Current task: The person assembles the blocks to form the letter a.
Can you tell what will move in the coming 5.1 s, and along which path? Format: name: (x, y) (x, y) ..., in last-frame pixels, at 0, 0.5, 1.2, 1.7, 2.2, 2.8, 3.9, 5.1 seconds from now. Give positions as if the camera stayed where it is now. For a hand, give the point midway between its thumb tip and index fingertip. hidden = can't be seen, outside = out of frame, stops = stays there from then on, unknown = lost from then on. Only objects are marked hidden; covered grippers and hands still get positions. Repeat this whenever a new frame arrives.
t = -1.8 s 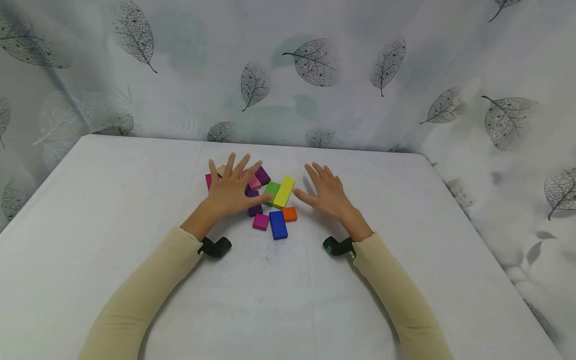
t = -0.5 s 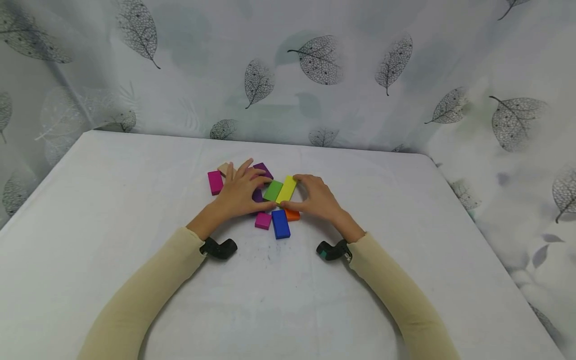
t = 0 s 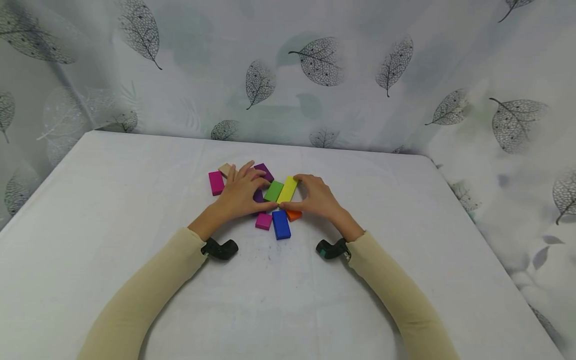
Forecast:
yellow block: (287, 190) (291, 192) (295, 192) (297, 192) (298, 193) hidden hidden (298, 195)
green block: (274, 191) (275, 190) (277, 190) (278, 190) (279, 188) (280, 186) (281, 179) (280, 180)
small orange block: (293, 214) (297, 214) (306, 217) stops
left hand: (274, 196) (273, 195) (277, 193) (280, 193) (280, 190) (280, 188) (281, 180) (279, 180)

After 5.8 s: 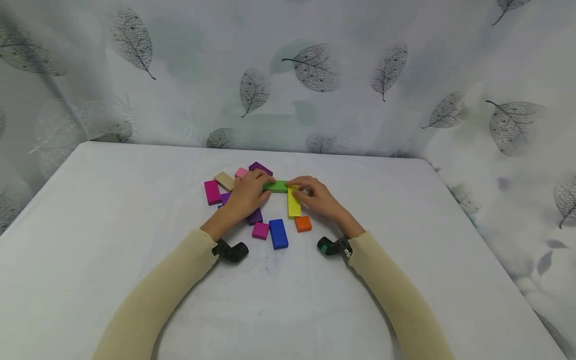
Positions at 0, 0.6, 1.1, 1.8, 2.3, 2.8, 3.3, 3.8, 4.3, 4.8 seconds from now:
light pink block: (241, 173) (241, 173) (250, 178) (251, 179) (251, 181) (251, 183) (250, 185) stops
left hand: (275, 187) (272, 183) (260, 176) (254, 179) (254, 180) (254, 183) (252, 186) stops

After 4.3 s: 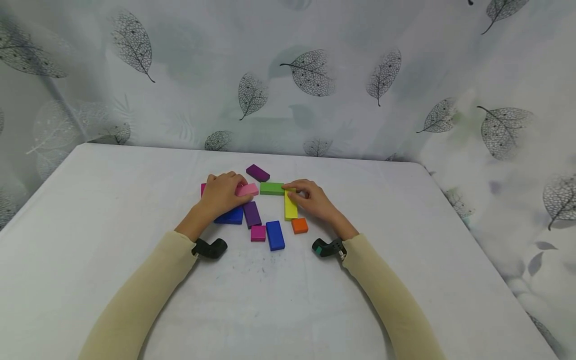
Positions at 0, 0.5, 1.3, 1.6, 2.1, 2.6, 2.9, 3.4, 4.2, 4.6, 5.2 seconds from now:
left hand: (251, 191) (251, 192) (253, 190) (254, 189) (256, 188) (258, 188) (262, 190) (271, 195) (287, 208) (293, 216) (296, 226)

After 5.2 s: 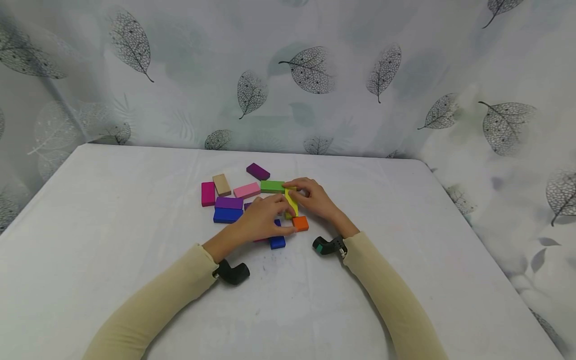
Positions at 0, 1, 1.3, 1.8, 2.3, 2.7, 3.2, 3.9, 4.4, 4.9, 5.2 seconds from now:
left hand: (297, 225) (296, 226) (295, 226) (293, 227) (290, 224) (290, 224) (290, 224) (288, 228) (286, 238) (280, 241) (278, 241)

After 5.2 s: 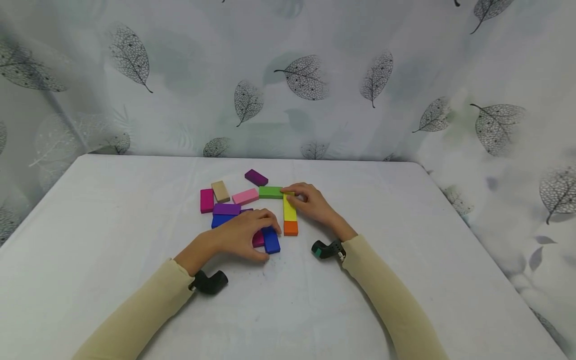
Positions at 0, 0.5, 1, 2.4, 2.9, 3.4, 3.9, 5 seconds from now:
blue block: (271, 240) (270, 241) (268, 242) (267, 232) (268, 229) stops
small magenta square block: (258, 239) (255, 238) (252, 241) (245, 250) stops
left hand: (277, 246) (272, 243) (271, 244) (270, 234) (271, 231) (272, 230) (272, 230) (254, 224)

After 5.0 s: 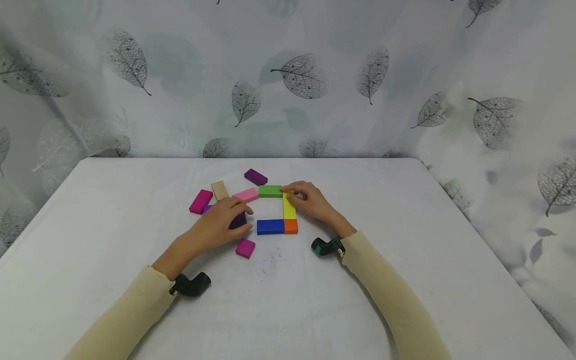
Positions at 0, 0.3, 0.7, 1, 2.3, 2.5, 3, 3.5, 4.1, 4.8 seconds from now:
left hand: (253, 223) (248, 226) (243, 230) (241, 229) (243, 230) (244, 230) (244, 231) (244, 231) (237, 222) (221, 213)

